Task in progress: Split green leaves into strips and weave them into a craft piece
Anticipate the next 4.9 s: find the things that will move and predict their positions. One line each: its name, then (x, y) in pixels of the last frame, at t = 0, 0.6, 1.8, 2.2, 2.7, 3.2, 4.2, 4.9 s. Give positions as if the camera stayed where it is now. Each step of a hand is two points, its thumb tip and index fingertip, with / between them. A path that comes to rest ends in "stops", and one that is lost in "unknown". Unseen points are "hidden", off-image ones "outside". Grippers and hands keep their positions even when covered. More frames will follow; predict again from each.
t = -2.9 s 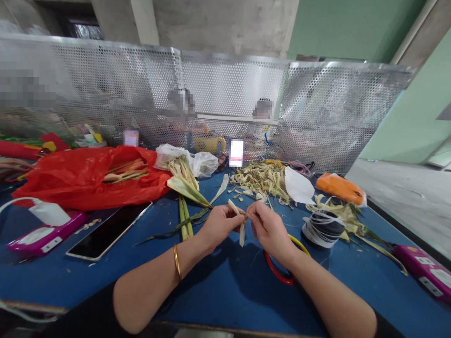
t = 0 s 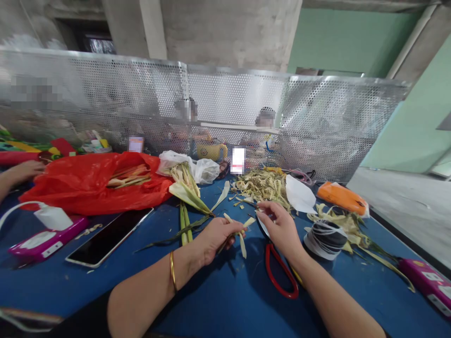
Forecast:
small woven leaf piece: (240, 230) (238, 235) (234, 208) (229, 197) (229, 197) (233, 203) (237, 206) (237, 207)
red and yellow scissors: (280, 263) (280, 263) (276, 246) (272, 205) (269, 224) (270, 222) (262, 228) (273, 224)
left hand: (247, 226)/(245, 235) (244, 229)/(244, 234) (239, 205)/(237, 210) (235, 191)/(232, 198) (233, 193)/(233, 200) (237, 197)/(236, 204) (241, 202)/(239, 208) (239, 202)/(243, 206)
right hand: (258, 213)/(255, 210) (248, 227)/(245, 231) (284, 257)/(279, 242) (265, 213)/(263, 204) (259, 223)/(256, 229) (258, 220)/(257, 229) (244, 228)/(256, 236) (259, 229)/(256, 220)

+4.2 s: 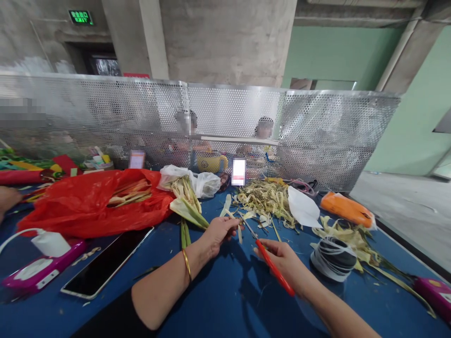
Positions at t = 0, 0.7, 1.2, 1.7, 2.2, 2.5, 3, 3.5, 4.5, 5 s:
small woven leaf piece: (239, 223) (239, 224) (240, 233) (242, 223) (228, 214) (230, 217) (228, 218) (228, 216) (227, 222) (230, 225)
red and yellow scissors: (266, 255) (278, 250) (278, 252) (282, 239) (275, 250) (275, 250) (274, 249) (273, 248) (280, 243) (280, 242)
left hand: (243, 220)/(241, 225) (241, 220)/(246, 223) (247, 229)/(250, 235) (246, 219)/(245, 223) (229, 207)/(227, 207) (230, 208)/(230, 208) (231, 208)/(230, 210) (233, 211)/(233, 212) (230, 209)/(232, 208) (230, 214)/(238, 219)
right hand: (248, 250)/(260, 258) (263, 251)/(260, 239) (263, 253)/(260, 253) (270, 237)/(263, 233) (263, 256)/(259, 242) (262, 256)/(260, 237) (264, 257)/(263, 230) (266, 251)/(261, 232) (269, 242)/(266, 231) (266, 235)/(266, 229)

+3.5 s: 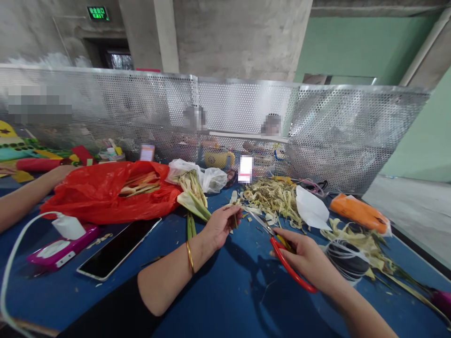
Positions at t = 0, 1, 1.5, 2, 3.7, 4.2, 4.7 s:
small woven leaf piece: (235, 212) (233, 218) (236, 221) hidden hidden hidden hidden
red and yellow scissors: (280, 247) (287, 243) (286, 241) (299, 235) (318, 230) (307, 233) (299, 234)
left hand: (240, 207)/(239, 209) (236, 205)/(238, 205) (236, 211)/(244, 216) (268, 188)/(277, 195) (269, 216)/(270, 220) (237, 221)/(238, 220) (254, 198)/(262, 197)
right hand: (272, 249)/(268, 230) (275, 241)/(273, 230) (273, 234)/(272, 228) (289, 223)/(287, 214) (306, 216)/(303, 209) (297, 221)/(296, 212) (289, 225)/(290, 216)

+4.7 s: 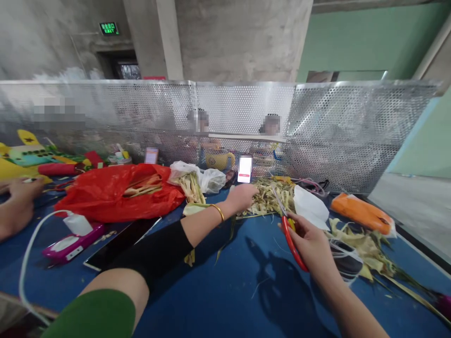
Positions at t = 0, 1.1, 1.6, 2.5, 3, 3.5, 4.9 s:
red and yellow scissors: (289, 232) (274, 242) (271, 264) (270, 246) (255, 241) (253, 238) (282, 243)
broad green leaf: (196, 209) (192, 194) (221, 207) (209, 207) (205, 202) (219, 207) (222, 212)
left hand: (249, 198)/(257, 197) (189, 192)/(190, 194) (217, 209)/(220, 212) (207, 208)/(210, 208) (201, 203)/(205, 202) (211, 210)/(215, 206) (216, 213)/(218, 212)
right hand: (280, 224)/(283, 215) (277, 241)/(281, 241) (243, 212)/(245, 212) (283, 254)/(280, 243) (256, 250)/(248, 235) (261, 220)/(248, 230) (263, 231)/(268, 239)

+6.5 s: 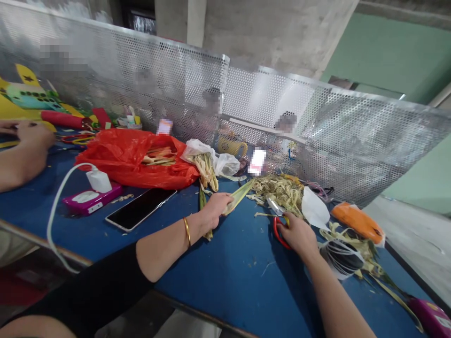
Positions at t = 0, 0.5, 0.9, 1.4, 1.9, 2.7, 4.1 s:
red and yellow scissors: (280, 225) (285, 226) (259, 210) (269, 211) (297, 227) stops
broad green leaf: (237, 197) (236, 196) (232, 191) (240, 199) (256, 202) (255, 204) (256, 213)
left hand: (234, 200)/(237, 197) (235, 199)/(237, 195) (230, 196)/(233, 192) (242, 204)/(240, 201) (252, 205)/(245, 211) (254, 207)/(246, 211) (257, 215)/(251, 219)
right hand: (281, 223)/(282, 215) (284, 224)/(281, 219) (261, 212)/(262, 207) (264, 215)/(264, 216) (255, 211)/(257, 217) (256, 210)/(261, 219) (261, 209)/(263, 216)

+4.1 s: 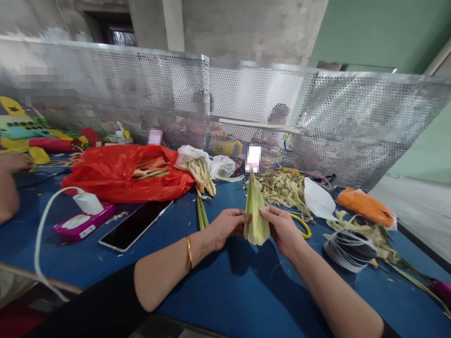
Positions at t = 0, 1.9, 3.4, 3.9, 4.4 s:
red and yellow scissors: (300, 225) (300, 225) (280, 209) (281, 214) (281, 218)
broad green leaf: (255, 214) (253, 208) (236, 198) (233, 192) (237, 198)
right hand: (259, 209)/(263, 216) (274, 205)/(273, 208) (283, 216)/(278, 194) (267, 218)/(266, 207) (265, 219)/(262, 212)

